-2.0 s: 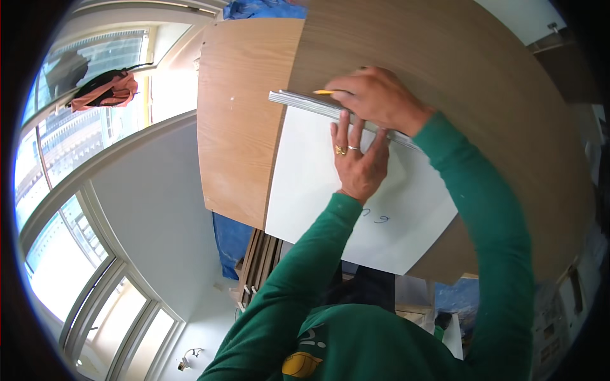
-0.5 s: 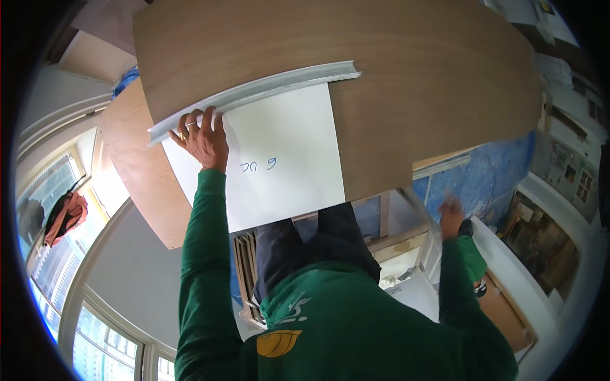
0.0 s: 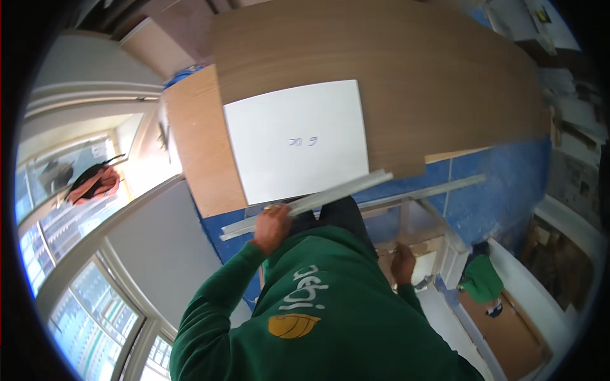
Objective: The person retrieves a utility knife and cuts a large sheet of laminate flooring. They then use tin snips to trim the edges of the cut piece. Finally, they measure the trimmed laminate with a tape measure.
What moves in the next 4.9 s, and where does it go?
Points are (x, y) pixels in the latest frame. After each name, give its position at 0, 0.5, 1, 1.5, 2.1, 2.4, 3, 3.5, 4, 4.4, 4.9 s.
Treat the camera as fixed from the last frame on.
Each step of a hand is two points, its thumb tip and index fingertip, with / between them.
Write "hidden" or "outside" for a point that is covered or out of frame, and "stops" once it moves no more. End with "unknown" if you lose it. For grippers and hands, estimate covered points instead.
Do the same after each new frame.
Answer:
silver metal straightedge channel: (305, 204) (355, 216) (431, 253) (414, 297) (400, 258) (402, 260) hidden hidden hidden hidden hidden
yellow pencil: hidden hidden hidden hidden hidden hidden (468, 210) hidden hidden hidden (535, 195)
left hand: (292, 221)/(289, 213) (358, 237)/(371, 230) (338, 196)/(337, 179) (340, 176)/(331, 167) (341, 148)/(332, 136) (338, 150)/(328, 145) (452, 160)/(448, 153) (459, 151)/(450, 143) (516, 172)/(513, 168) (508, 169)/(504, 169) (523, 159)/(519, 157)
right hand: (398, 251)/(397, 244) (383, 262)/(396, 251) (413, 268)/(418, 273) (421, 291)/(408, 299) (397, 249)/(390, 260) (392, 258)/(390, 258) (468, 216)/(466, 218) (455, 237)/(452, 240) (488, 220)/(486, 222) (508, 239)/(508, 238) (535, 198)/(534, 198)

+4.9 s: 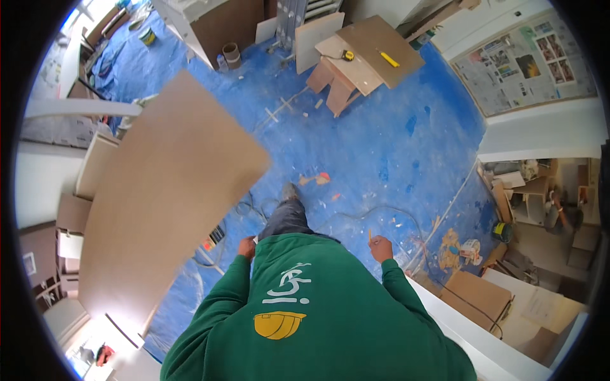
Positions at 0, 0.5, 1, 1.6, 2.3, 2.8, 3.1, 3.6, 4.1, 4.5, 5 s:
yellow pencil: (370, 235) (372, 154) hidden hidden hidden hidden hidden hidden hidden hidden hidden
left hand: (256, 238)/(256, 235) (239, 193)/(241, 198) (278, 231)/(278, 239) (275, 158)/(274, 168) (208, 91)/(210, 101) (213, 112)/(215, 117) (164, 97)/(166, 101) unknown
right hand: (371, 243)/(370, 242) (371, 160)/(372, 162) (361, 77)/(364, 78) (350, 102)/(352, 104) (292, 41)/(297, 43) (203, 26)/(207, 28) (166, 39)/(171, 41) (177, 25)/(181, 26) (156, 21)/(162, 19) (126, 7)/(129, 7) (131, 11)/(132, 12)

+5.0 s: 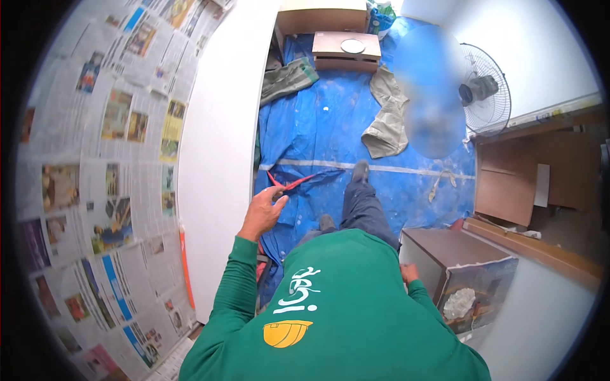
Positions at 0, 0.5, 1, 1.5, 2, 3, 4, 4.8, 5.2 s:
round white paint can lid: (353, 46) (353, 46) (353, 46) (353, 46) (351, 47) hidden hidden outside outside
small plywood toolbox lid: (345, 45) (345, 45) (345, 45) (345, 45) (345, 45) (346, 31) (346, 28) (349, 31) (349, 52)
left hand: (286, 198)/(283, 189) (304, 133)/(296, 134) (305, 67)/(300, 73) (314, 68)/(307, 73) (325, 58)/(324, 70) (329, 16)/(326, 25) (335, 6)/(333, 15) (329, 18)/(328, 28) (325, 46)/(327, 53)
right hand: (397, 263)/(397, 268) (424, 140)/(430, 142) (388, 82)/(393, 87) (367, 59)/(371, 67) (361, 61)/(365, 68) outside (357, 57)/(356, 56) (357, 54)/(356, 50) (362, 3)/(366, 9)

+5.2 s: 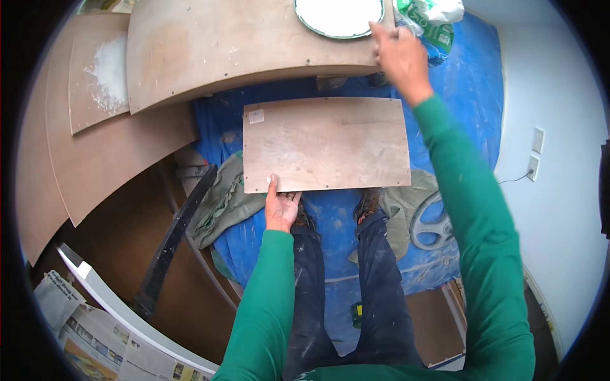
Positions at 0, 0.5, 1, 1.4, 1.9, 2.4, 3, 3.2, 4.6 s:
round white paint can lid: (338, 11) (353, 104) (344, 176) (344, 176) (344, 176) (344, 176) (344, 176) (344, 176) hidden
large plywood tool chest lid: (253, 40) (253, 40) (266, 30) outside outside hidden outside (259, 16) hidden
yellow-handled tin snips: hidden hidden hidden hidden hidden hidden (364, 156) (402, 231) outside
left hand: (274, 177)/(281, 172) (244, 154)/(247, 162) (227, 47)/(248, 56) outside/(191, 4) outside unknown
right hand: (374, 30)/(384, 47) (394, 122)/(395, 135) (376, 191)/(381, 195) (392, 184)/(395, 187) (358, 136)/(362, 135) (291, 34)/(293, 29) (372, 185)/(378, 184) (403, 260)/(408, 266) outside

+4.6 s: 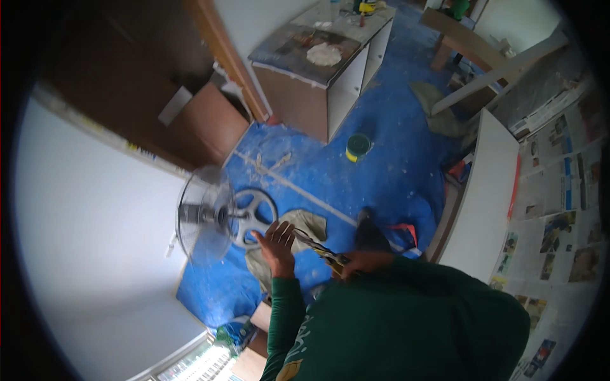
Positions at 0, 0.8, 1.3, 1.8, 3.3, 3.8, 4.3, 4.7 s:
yellow-handled tin snips: (324, 252) (447, 121) (448, 174) (451, 134) (449, 51) (443, 34) (418, 22) (421, 14)
left hand: (254, 231)/(278, 223) (338, 211)/(335, 213) (360, 110)/(359, 114) (384, 69)/(383, 73) outside outside outside outside
right hand: (344, 276)/(333, 272) (444, 127)/(442, 126) (446, 170)/(444, 178) (446, 125)/(445, 130) (443, 49)/(444, 53) (438, 31)/(440, 37) (414, 18)/(414, 22) (420, 12)/(418, 14)

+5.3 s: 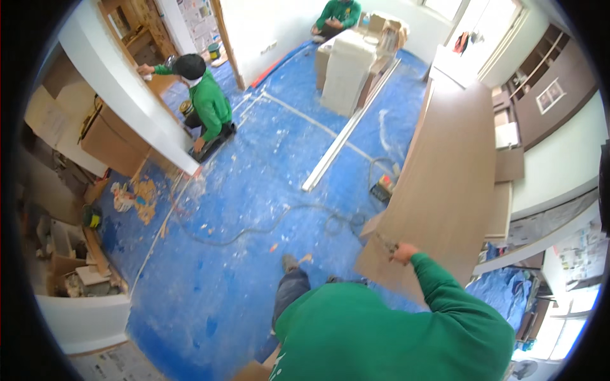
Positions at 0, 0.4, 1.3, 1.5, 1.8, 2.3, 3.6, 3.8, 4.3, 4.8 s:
yellow-handled tin snips: (389, 247) (379, 263) (427, 147) (425, 151) (426, 147) (433, 119) (442, 98) stops
left hand: (282, 332)/(282, 331) (197, 262)/(201, 263) (306, 132)/(304, 138) (318, 127)/(315, 132) (341, 97)/(339, 101) (376, 62)/(372, 65) (423, 74)/(419, 74) (426, 69)/(421, 71) (424, 49)/(420, 53) (437, 44)/(436, 49)
right hand: (388, 259)/(394, 251) (377, 277)/(385, 268) (422, 150)/(434, 152) (417, 151)/(430, 157) (418, 145)/(432, 153) (428, 117)/(439, 124) (454, 86)/(460, 93) (448, 85)/(454, 92) (449, 78)/(444, 83) (446, 80)/(436, 82)

